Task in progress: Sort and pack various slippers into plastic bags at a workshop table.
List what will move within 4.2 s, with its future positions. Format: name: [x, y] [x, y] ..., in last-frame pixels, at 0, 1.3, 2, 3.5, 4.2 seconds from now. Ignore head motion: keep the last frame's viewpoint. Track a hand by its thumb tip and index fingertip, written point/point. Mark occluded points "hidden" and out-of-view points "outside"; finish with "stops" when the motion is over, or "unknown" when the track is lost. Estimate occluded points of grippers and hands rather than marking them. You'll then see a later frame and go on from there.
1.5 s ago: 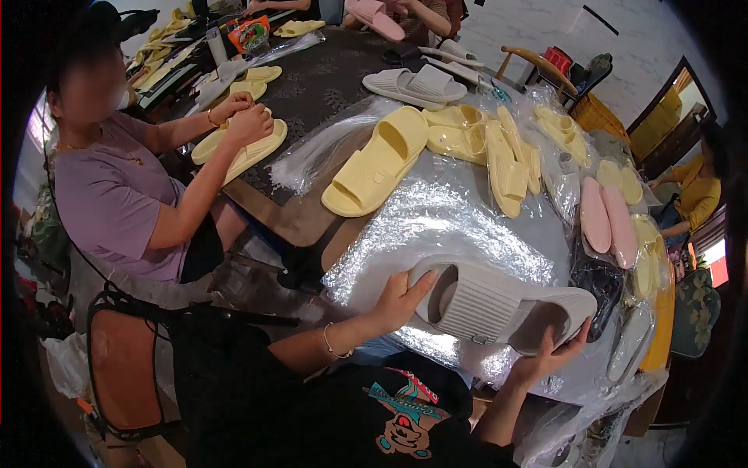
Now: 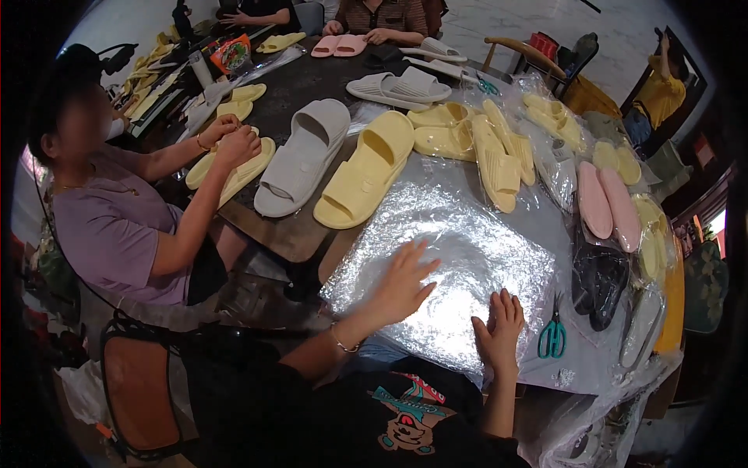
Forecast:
yellow ribbed slipper: hidden [497, 148] [530, 201] [457, 304] [452, 293]
yellow ribbed slipper: hidden [520, 148] [491, 154] [479, 251] [473, 241]
clear plastic bag: [504, 154] [507, 144] [510, 180] [472, 289] [457, 266]
left hand: [428, 281]/[433, 255] [440, 294]/[446, 265] [421, 260]/[426, 243] [420, 318]/[434, 315] [400, 254]/[395, 230]
right hand: [475, 323]/[496, 297] [497, 188]/[519, 158] [550, 241]/[568, 220] [538, 336]/[536, 332] [462, 279]/[461, 258]

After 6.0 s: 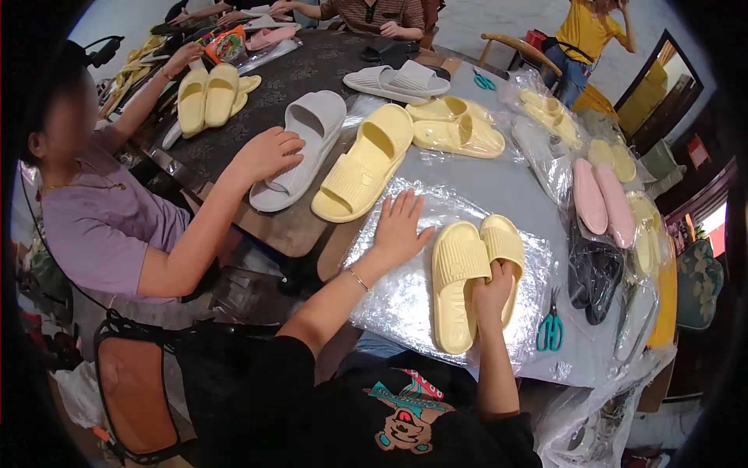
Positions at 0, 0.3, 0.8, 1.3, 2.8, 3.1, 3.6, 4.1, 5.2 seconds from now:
yellow ribbed slipper: [504, 260] [505, 263] [499, 272] [495, 279] stops
teal-handled scissors: [550, 324] [550, 324] [550, 324] [550, 324] [550, 324] [551, 322] [513, 325] [475, 323] [545, 330]
left hand: [431, 229]/[420, 197] [433, 276]/[429, 242] [416, 274]/[415, 244] [456, 303]/[462, 291] [453, 298]/[456, 294] [448, 303]/[456, 296] [440, 285]/[442, 277] [442, 288]/[445, 283] [449, 312]/[451, 304]
right hand: [481, 273]/[487, 262] [481, 275]/[489, 263] [465, 282]/[488, 267] [470, 307]/[475, 302] [536, 310]/[543, 297] [548, 337]/[561, 329] [504, 343]/[518, 322] [461, 340]/[484, 334] [554, 315]/[566, 309]

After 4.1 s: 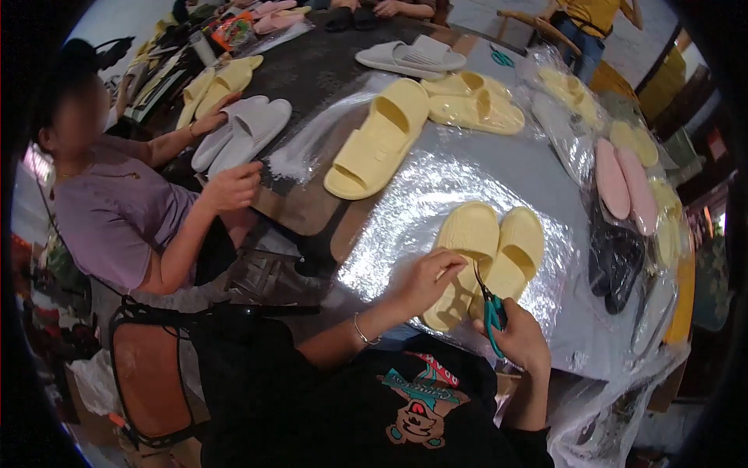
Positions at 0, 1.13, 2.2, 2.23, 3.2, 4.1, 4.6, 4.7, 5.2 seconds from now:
teal-handled scissors: [491, 307] [562, 316] [571, 322] stops
left hand: [459, 268]/[462, 263] [466, 294]/[468, 285] [480, 308]/[489, 280] [479, 308]/[488, 279] [477, 303]/[487, 277] [480, 305]/[489, 277] stops
right hand: [476, 323]/[501, 318] [573, 301]/[585, 295] [585, 268]/[584, 267] [592, 291]/[591, 289] [521, 378]/[522, 378] [499, 304]/[502, 298] [497, 305]/[501, 298] [499, 305]/[502, 296] [500, 307]/[504, 303]

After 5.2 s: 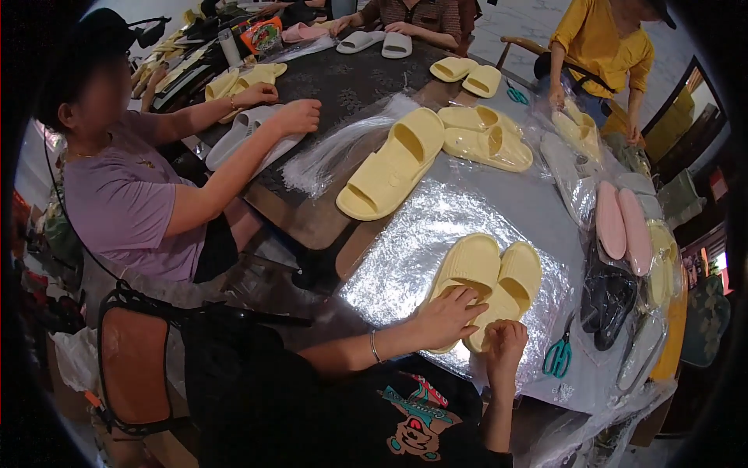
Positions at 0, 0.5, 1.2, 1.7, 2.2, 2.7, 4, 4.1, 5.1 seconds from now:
yellow ribbed slipper: [463, 285] [461, 285] [459, 284] [461, 283] [458, 290] [492, 241] [463, 294] [463, 297] [448, 272]
yellow ribbed slipper: [508, 294] [508, 294] [508, 294] [508, 294] [507, 298] [559, 295] [485, 329] [486, 331] [458, 220]
left hand: [475, 330]/[486, 304] [474, 328]/[485, 302] [471, 329]/[482, 304] [472, 334]/[483, 309] [471, 281]/[485, 247] [504, 258]/[464, 208] [423, 230]/[445, 238] [424, 232]/[448, 240] [431, 308]/[423, 255]
right hand: [491, 333]/[495, 330] [564, 390]/[565, 392] [570, 387]/[570, 390] [583, 369]/[585, 373] [520, 286]/[540, 250] [570, 304]/[615, 312] [513, 388]/[525, 328] [514, 393]/[523, 330] [452, 338]/[487, 297]

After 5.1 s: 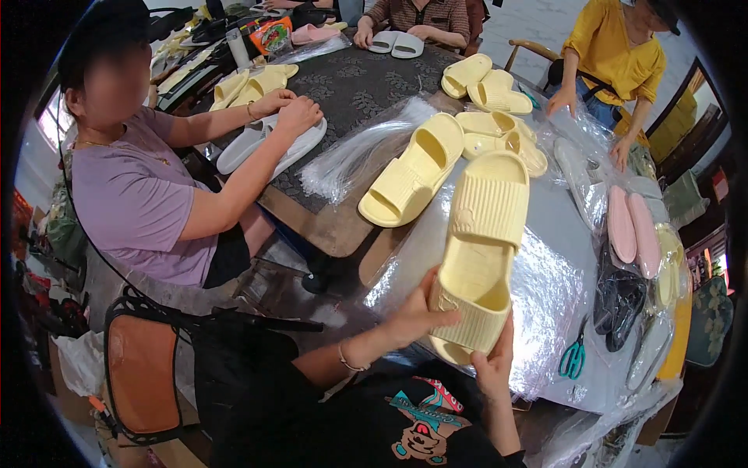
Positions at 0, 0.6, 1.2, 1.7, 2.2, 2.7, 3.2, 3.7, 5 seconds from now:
yellow ribbed slipper: [476, 281] [358, 167] [357, 160] stops
yellow ribbed slipper: [486, 229] [374, 146] stops
pair of black slippers: [618, 302] [618, 302] [618, 302] [618, 302] [618, 302] [618, 302] [618, 302] [612, 304] [547, 320]
clear plastic bag: [618, 297] [618, 297] [618, 297] [618, 297] [618, 297] [618, 297] [618, 297] [612, 299] [544, 314]
left hand: [461, 317]/[451, 264] [349, 158]/[335, 141] [468, 317]/[476, 291] [468, 317]/[477, 290] [467, 318]/[475, 291] [461, 315]/[472, 290] [455, 313]/[467, 287] [462, 313]/[472, 288] [439, 262]/[447, 247]
right hand: [481, 345]/[511, 304] [472, 338]/[489, 311] [469, 335]/[486, 307] [468, 335]/[486, 308] [465, 335]/[485, 309] [460, 331]/[481, 306] [602, 327]/[620, 317] [601, 341]/[613, 332] [650, 322]/[640, 304]

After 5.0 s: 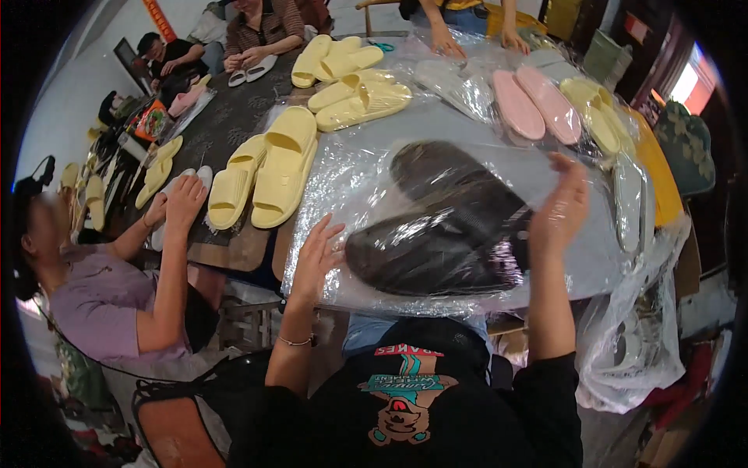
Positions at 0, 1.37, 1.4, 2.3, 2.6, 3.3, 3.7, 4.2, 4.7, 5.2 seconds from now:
pair of black slippers: [444, 228] [543, 252] [559, 257] [429, 227] stops
clear plastic bag: [438, 225] [394, 233] [402, 233] [389, 234] stops
left hand: [319, 232]/[330, 215] [311, 216]/[306, 212] [314, 217]/[306, 210] [363, 263]/[356, 228] [362, 263]/[355, 228] [440, 278]/[444, 245] [438, 276]/[441, 244] unknown
right hand: [576, 167]/[553, 157] [556, 262]/[557, 240] [577, 265]/[582, 242] [430, 217]/[442, 214] [472, 242]/[474, 229] [463, 284]/[466, 276] [462, 279]/[465, 273] [465, 282]/[466, 273] [469, 282]/[470, 279] [567, 276]/[568, 277]

